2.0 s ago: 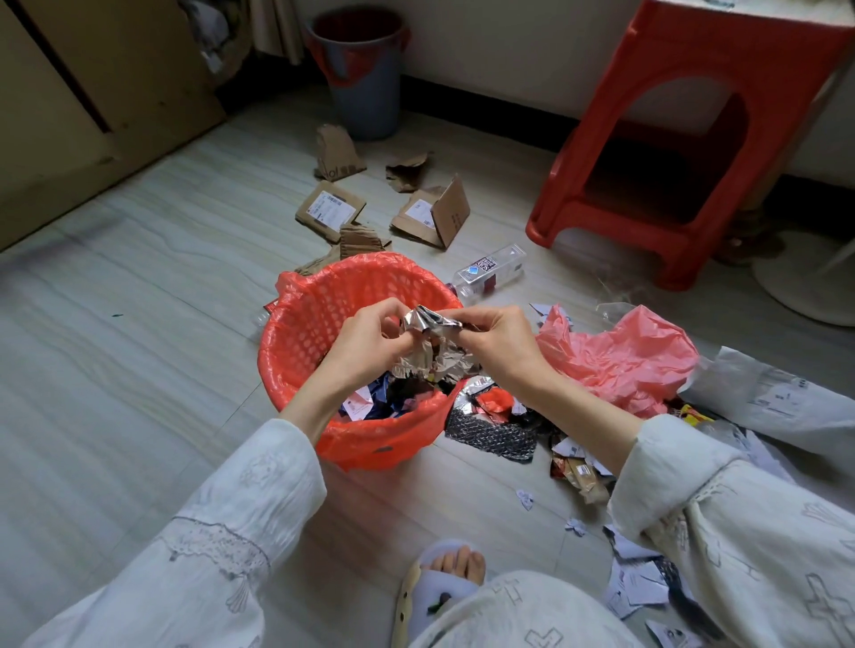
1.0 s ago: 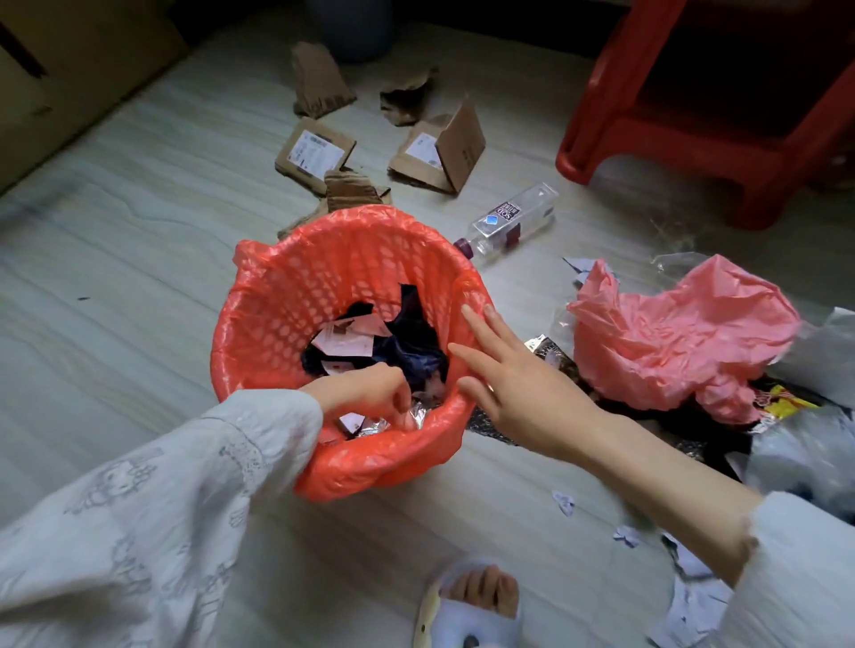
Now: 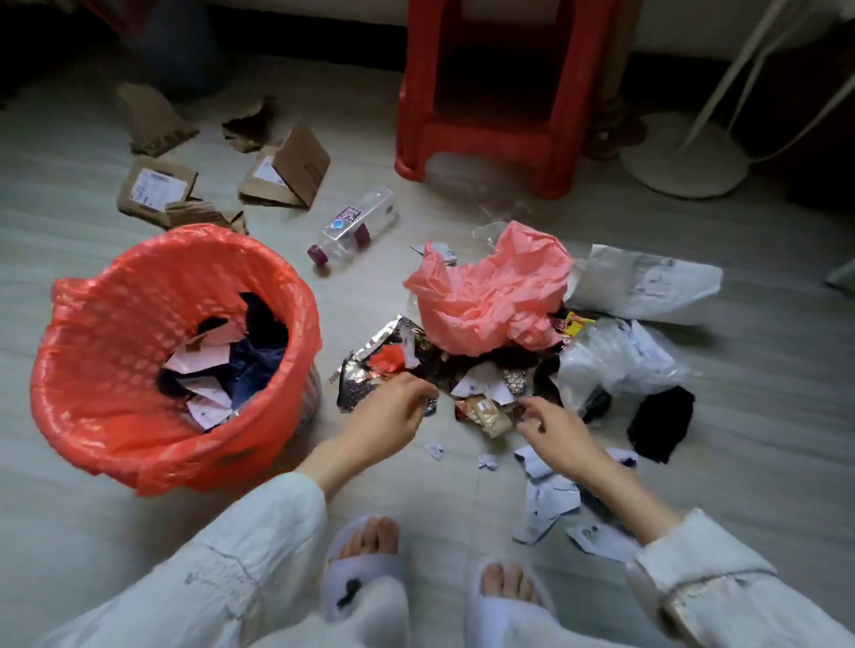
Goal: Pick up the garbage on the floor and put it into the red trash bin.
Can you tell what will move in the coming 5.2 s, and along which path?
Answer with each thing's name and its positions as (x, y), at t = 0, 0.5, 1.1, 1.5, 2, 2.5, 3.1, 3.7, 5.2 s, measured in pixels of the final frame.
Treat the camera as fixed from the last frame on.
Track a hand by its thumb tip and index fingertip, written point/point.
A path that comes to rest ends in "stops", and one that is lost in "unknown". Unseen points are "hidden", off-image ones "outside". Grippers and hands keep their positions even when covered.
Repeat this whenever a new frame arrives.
bunch of torn white paper labels: (545, 494) (545, 494) (532, 491) (535, 489) (524, 502) (528, 498) (524, 528) (521, 408) (230, 398)
left hand: (418, 400)/(437, 389) (439, 461)/(459, 422) (451, 478)/(459, 475) (469, 499)/(474, 490) (438, 488)/(441, 496) (437, 487)/(447, 491) (436, 487)/(447, 490) (432, 417)/(446, 417) (569, 454)/(580, 444)
right hand: (519, 424)/(516, 398) (530, 501)/(527, 436) (552, 491)/(528, 461) (536, 496)/(552, 455) (529, 494)/(530, 474) (529, 498)/(536, 474) (545, 524)/(534, 507) (515, 413)/(525, 396) (682, 473)/(676, 465)

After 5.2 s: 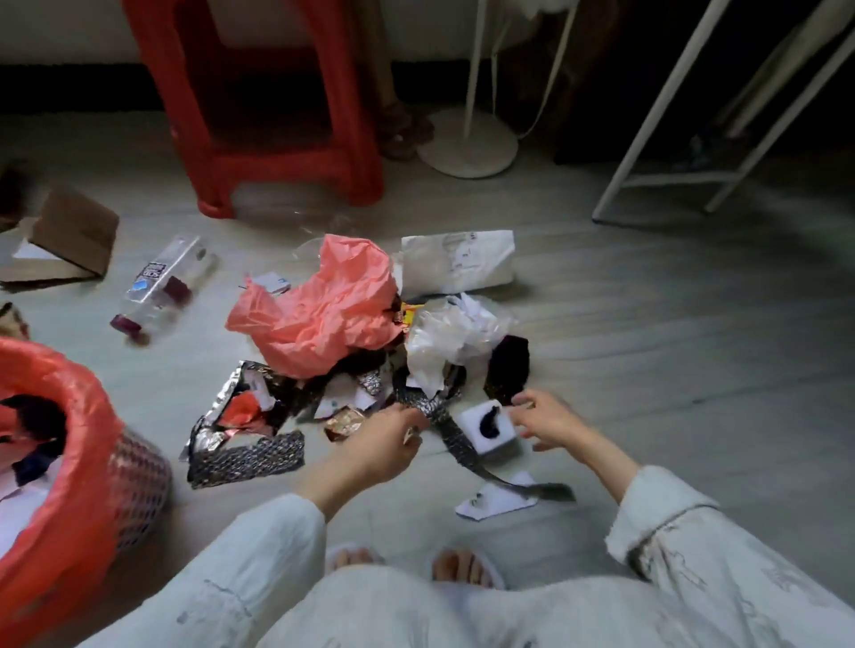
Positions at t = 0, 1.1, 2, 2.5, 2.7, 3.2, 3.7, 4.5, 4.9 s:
small white square container: (486, 425) (500, 405) outside outside outside hidden hidden hidden hidden
long black bubble wrap strip: (452, 434) (443, 438) outside outside outside (38, 443) (55, 458) outside outside
left hand: (418, 431)/(428, 417) (401, 428)/(415, 401) outside outside outside (89, 489)/(95, 465) (29, 518)/(89, 470) (58, 439)/(96, 397) (347, 375)/(373, 350)
right hand: (511, 408)/(510, 403) (487, 418)/(513, 382) outside outside outside (44, 438)/(27, 412) (54, 413)/(30, 380) (136, 414)/(123, 378) (398, 338)/(391, 313)

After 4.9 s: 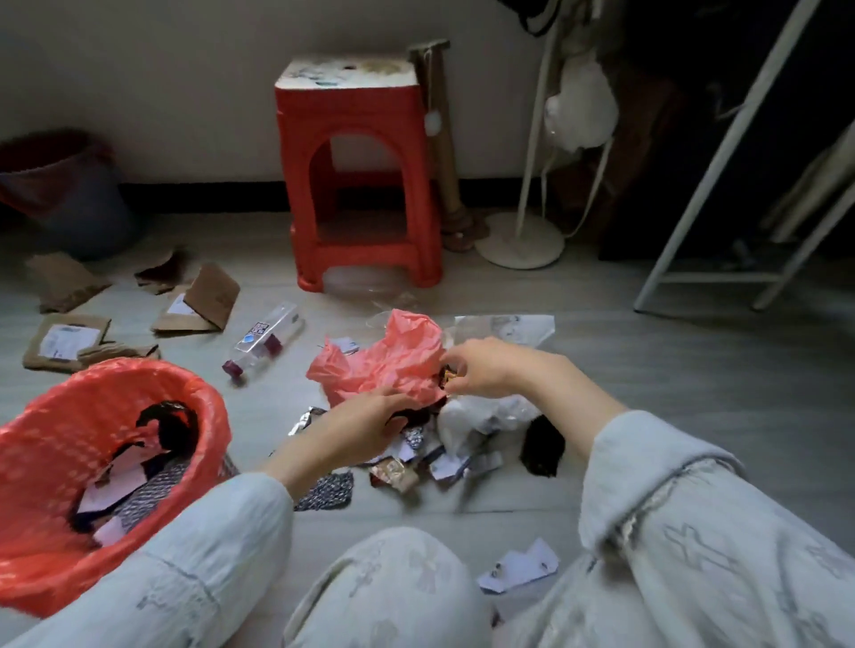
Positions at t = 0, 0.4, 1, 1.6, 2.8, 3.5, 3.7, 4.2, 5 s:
torn white printed paper piece: (518, 566) (518, 566) (518, 566) (510, 540) hidden hidden hidden hidden hidden
black fabric scrap: (542, 445) (542, 445) (542, 445) (542, 445) (544, 461) (531, 411) (496, 376) (228, 373) (154, 429)
wide black bubble wrap strip: hidden (475, 457) (475, 457) hidden (482, 470) (452, 369) (425, 344) (157, 412) (117, 463)
clear plastic bag: (481, 417) (481, 417) (481, 417) (481, 417) (481, 417) (505, 380) (487, 358) hidden hidden
left hand: (401, 414)/(423, 398) (446, 486)/(462, 472) (447, 504)/(451, 490) (473, 480)/(462, 454) (445, 509)/(465, 491) (434, 373)/(440, 361) (363, 344)/(371, 330) outside (10, 471)/(22, 428)
right hand: (443, 387)/(440, 369) (525, 475)/(515, 457) (518, 568)/(508, 517) (514, 545)/(532, 516) (552, 474)/(549, 461) (544, 392)/(539, 378) (508, 346)/(502, 332) (231, 338)/(223, 325) (145, 437)/(145, 413)

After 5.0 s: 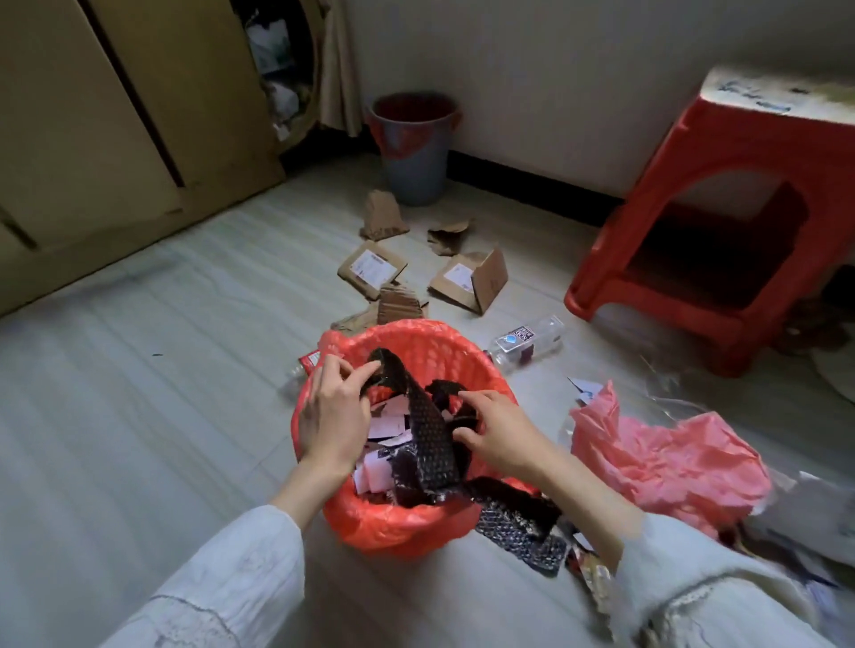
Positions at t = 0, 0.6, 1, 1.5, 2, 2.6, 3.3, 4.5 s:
wide black bubble wrap strip: (427, 434) (437, 438) (433, 439) (421, 427) (426, 458) (413, 435) (425, 455) (425, 455)
short black bubble wrap piece: (521, 537) (521, 537) (521, 537) (521, 537) (521, 537) (521, 537) (521, 537) (518, 558)
tan wrapper with scraps: (592, 575) (592, 575) (592, 575) (592, 575) (592, 575) (592, 575) (592, 575) (586, 558)
left hand: (358, 394)/(377, 361) (459, 483)/(464, 441) (428, 451)/(437, 435) (446, 478)/(448, 440) (404, 441)/(420, 446) (438, 465)/(438, 430) (475, 449)/(487, 407) (502, 573)/(521, 554)
right hand: (457, 424)/(456, 394) (489, 408)/(492, 429) (481, 420)/(479, 389) (477, 416)/(486, 368) (477, 416)/(484, 372) (487, 414)/(480, 375) (553, 465)/(541, 404) (620, 573)/(607, 544)

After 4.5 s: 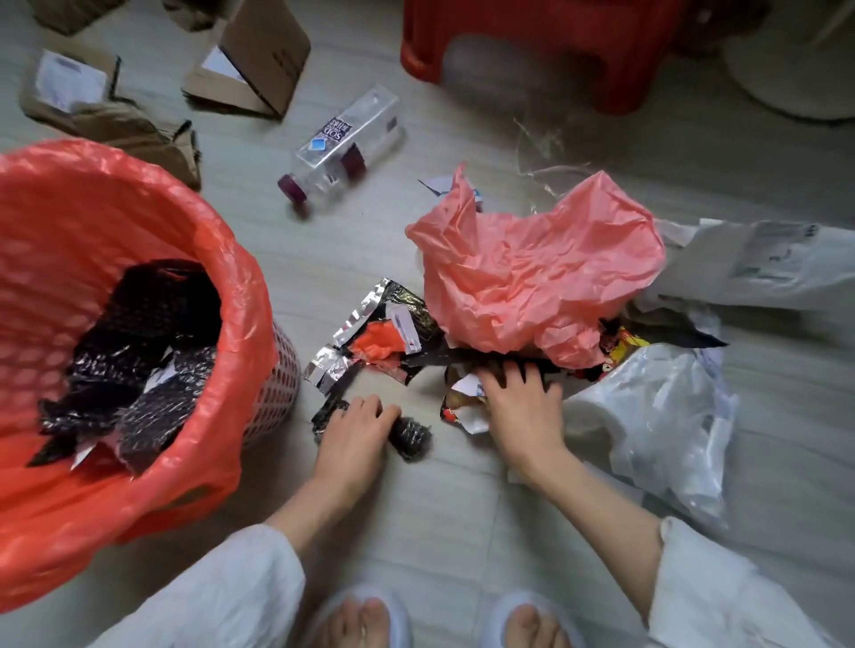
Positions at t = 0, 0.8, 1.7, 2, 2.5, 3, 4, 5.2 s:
short black bubble wrap piece: (387, 428) (283, 313) outside stops
tan wrapper with scraps: (465, 398) (500, 312) (5, 412) (5, 412) (97, 399) hidden hidden hidden
pink plastic bag: (534, 271) (534, 271) (534, 271) (534, 271) (534, 271) (534, 271) (646, 209) hidden
left hand: (370, 452)/(389, 423) (195, 308)/(202, 241) outside (63, 348)/outside (195, 384)/(165, 312) (258, 272)/(276, 214) (527, 324)/(529, 34) unknown
right hand: (500, 405)/(485, 377) (553, 299)/(546, 353) (70, 284)/(143, 252) (180, 385)/(170, 284) (193, 361)/(185, 264) (496, 328)/(479, 241) (779, 172)/(704, 182) unknown

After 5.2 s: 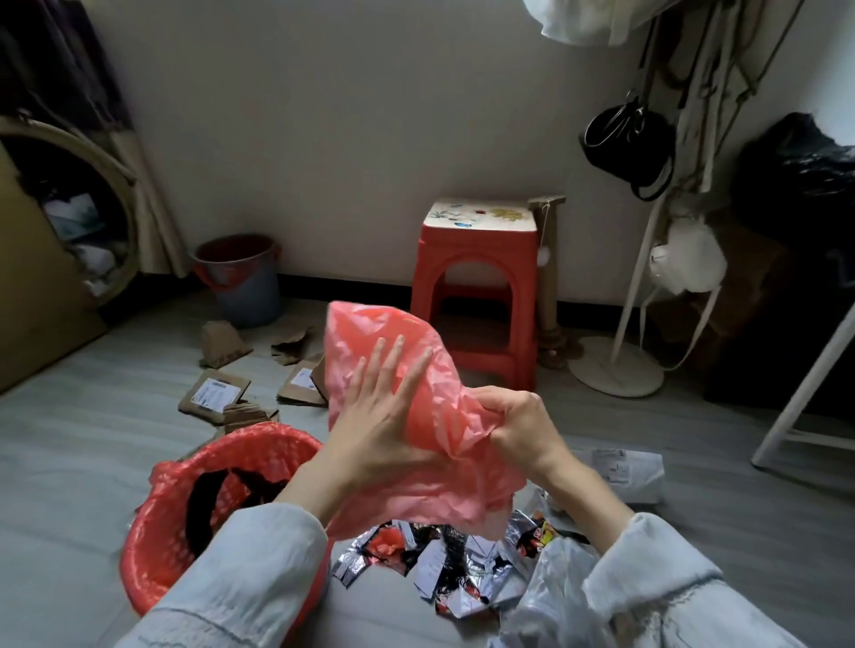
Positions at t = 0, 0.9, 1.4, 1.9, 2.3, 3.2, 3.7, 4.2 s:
pink plastic bag: (414, 421) (390, 422) (402, 411) (388, 419) (391, 410) (257, 501) (273, 540) (273, 531)
left hand: (453, 462)/(432, 345) (373, 394)/(375, 375) (430, 432)/(409, 347) (372, 401)/(382, 365) (381, 416)/(385, 363) (254, 516)/(271, 475) (313, 548)/(297, 521) (307, 539)/(300, 513)
right hand: (461, 417)/(452, 404) (367, 460)/(375, 406) (438, 409)/(431, 411) (421, 407)/(423, 353) (403, 415)/(391, 402) (314, 520)/(312, 480) (314, 518)/(318, 499) (307, 519)/(311, 482)

